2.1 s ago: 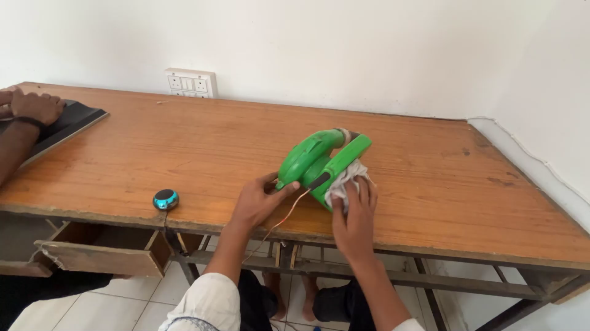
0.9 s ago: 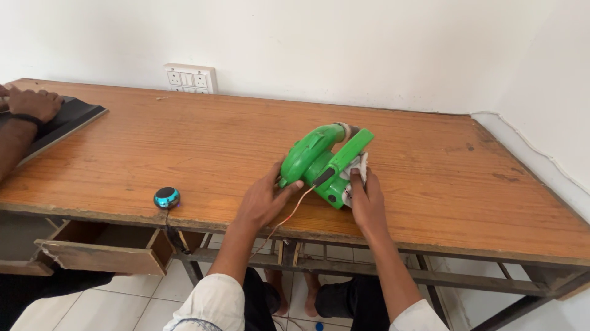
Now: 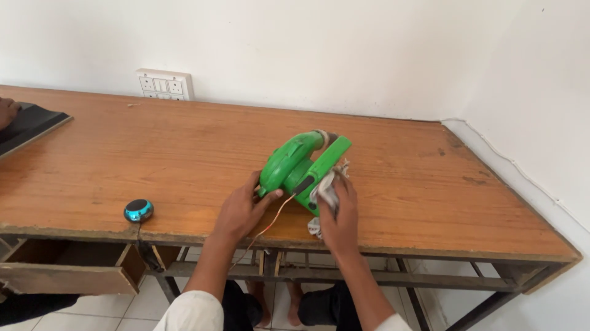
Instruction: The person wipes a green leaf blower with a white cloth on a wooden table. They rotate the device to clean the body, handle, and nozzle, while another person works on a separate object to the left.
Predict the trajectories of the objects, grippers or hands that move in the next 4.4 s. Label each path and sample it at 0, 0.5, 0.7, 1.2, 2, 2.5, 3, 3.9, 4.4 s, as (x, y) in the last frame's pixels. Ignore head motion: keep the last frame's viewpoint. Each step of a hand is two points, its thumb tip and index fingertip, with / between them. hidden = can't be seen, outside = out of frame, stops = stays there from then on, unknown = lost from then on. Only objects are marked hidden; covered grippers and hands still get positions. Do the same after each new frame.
white cloth: (326, 191) (364, 155) (319, 153) (324, 145) (329, 143) (382, 174) (335, 152) (341, 177) (335, 191)
right hand: (322, 193)/(329, 174) (374, 153)/(366, 142) (319, 157)/(319, 145) (333, 140)/(331, 128) (339, 150)/(331, 124) (405, 141)/(390, 144) (329, 180)/(312, 173) (327, 206)/(330, 181) (328, 218)/(321, 199)

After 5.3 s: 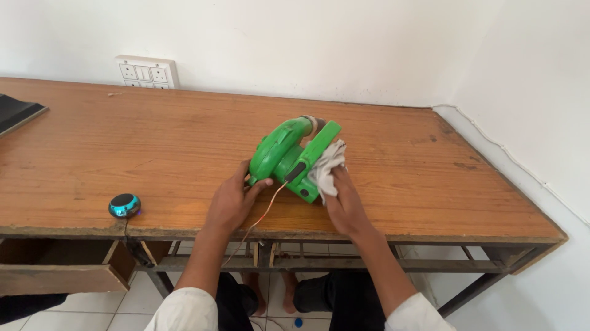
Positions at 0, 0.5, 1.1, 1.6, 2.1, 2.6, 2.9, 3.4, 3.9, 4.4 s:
white cloth: (328, 167) (330, 175) (339, 180) (330, 174) (319, 147) (315, 155) (324, 152) (309, 158) (326, 170) (321, 198)
right hand: (325, 183)/(316, 172) (331, 195)/(322, 180) (327, 203)/(324, 186) (329, 191)/(327, 168) (319, 131)/(319, 116) (312, 137)/(316, 120) (334, 115)/(322, 114) (308, 147)/(303, 132) (336, 136)/(329, 129) (341, 196)/(335, 175)

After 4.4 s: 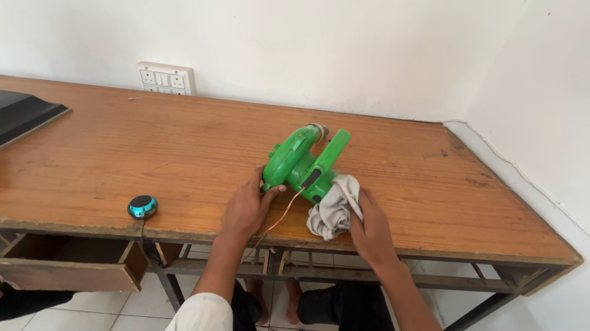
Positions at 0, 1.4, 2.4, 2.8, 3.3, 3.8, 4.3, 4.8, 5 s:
white cloth: (334, 210) (345, 171) (321, 147) (328, 130) (323, 149) (332, 129) (339, 129) (324, 145) (341, 131)
right hand: (354, 209)/(349, 187) (345, 165)/(330, 166) (324, 158)/(334, 129) (333, 129)/(328, 117) (319, 162)/(314, 146) (338, 129)/(336, 123) (345, 125)/(331, 130) (324, 152)/(322, 131) (349, 132)/(333, 129)

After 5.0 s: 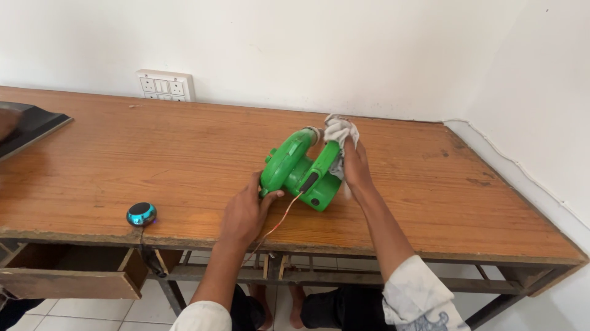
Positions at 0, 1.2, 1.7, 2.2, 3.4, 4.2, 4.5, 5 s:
white cloth: (340, 135) (332, 180) (335, 176) (327, 186) (337, 179) (303, 145) (304, 140) (307, 133)
right hand: (348, 136)/(332, 134) (332, 182)/(326, 178) (336, 173)/(326, 174) (316, 204)/(322, 181) (338, 180)/(331, 178) (302, 161)/(298, 142) (303, 151)/(304, 139) (308, 135)/(304, 132)

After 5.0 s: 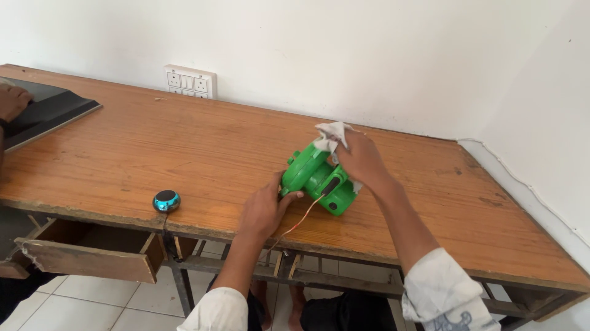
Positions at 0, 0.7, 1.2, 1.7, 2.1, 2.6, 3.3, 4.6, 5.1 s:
green leaf blower: (319, 177) (317, 176) (317, 170) (317, 174) (324, 175) (325, 176) (317, 177) (309, 168) (310, 169)
white cloth: (332, 138) (338, 150) (321, 172) (327, 157) (362, 146) (361, 175) (346, 190) (383, 187) (371, 186)
left hand: (302, 193)/(285, 170) (302, 196)/(285, 174) (304, 199)/(285, 172) (296, 196)/(286, 173) (299, 192)/(288, 168) (292, 193)/(286, 165) (237, 165)/(243, 160) (315, 197)/(271, 163) (316, 198)/(273, 163)
right hand: (334, 140)/(329, 137) (339, 152)/(332, 142) (312, 185)/(316, 172) (323, 161)/(331, 152) (378, 136)/(354, 133) (367, 168)/(348, 164) (359, 181)/(351, 166) (386, 183)/(393, 173) (372, 201)/(381, 181)

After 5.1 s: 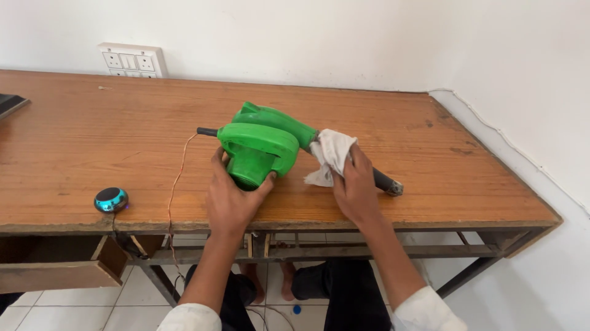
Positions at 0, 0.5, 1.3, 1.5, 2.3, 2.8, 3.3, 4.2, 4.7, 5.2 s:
white cloth: (331, 154) (365, 157) (356, 164) (333, 149) (305, 129) (316, 143) (289, 126) (255, 109) (262, 109) (296, 129)
right hand: (334, 169)/(341, 147) (363, 152)/(373, 159) (360, 152)/(362, 160) (335, 146)/(338, 150) (308, 129)/(309, 127) (316, 113)/(320, 135) (268, 101)/(273, 114) (247, 119)/(256, 103) (255, 111)/(269, 119) (294, 120)/(297, 113)

